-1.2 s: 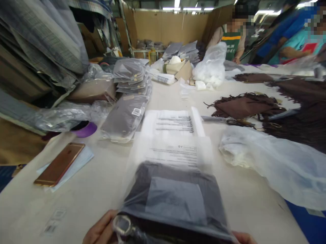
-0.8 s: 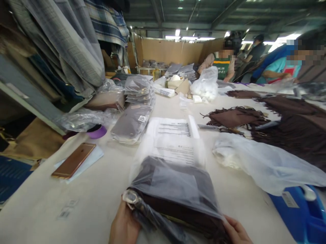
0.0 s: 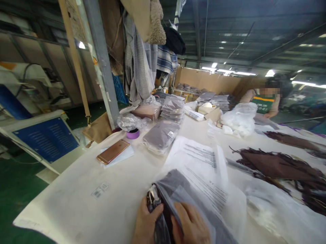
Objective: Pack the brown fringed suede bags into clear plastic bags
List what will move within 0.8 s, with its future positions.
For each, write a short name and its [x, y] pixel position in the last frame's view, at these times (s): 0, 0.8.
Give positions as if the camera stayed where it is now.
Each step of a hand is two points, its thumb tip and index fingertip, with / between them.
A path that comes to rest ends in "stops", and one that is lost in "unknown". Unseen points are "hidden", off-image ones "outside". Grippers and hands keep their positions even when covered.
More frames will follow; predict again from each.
dark brown zip pouch with strap: [181, 207] [174, 191]
clear plastic bag with printed text: [193, 200] [184, 188]
right hand: [172, 213]/[169, 203] [158, 191]/[153, 191]

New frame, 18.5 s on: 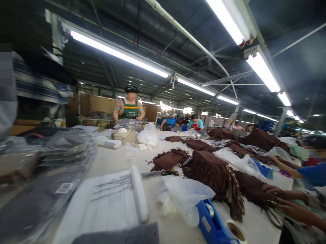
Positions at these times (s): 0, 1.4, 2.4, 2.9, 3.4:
dark brown zip pouch with strap: [120, 237] [120, 237] outside outside outside
clear plastic bag with printed text: [120, 236] [120, 236] outside outside outside

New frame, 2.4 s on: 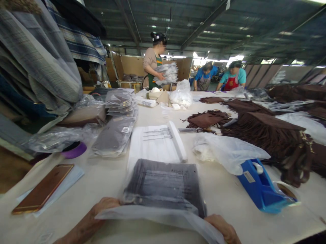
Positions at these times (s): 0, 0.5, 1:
dark brown zip pouch with strap: [164, 186] [163, 194] [163, 194]
left hand: [117, 208]/[123, 212] [117, 195]/[128, 186] [147, 198]/[151, 184]

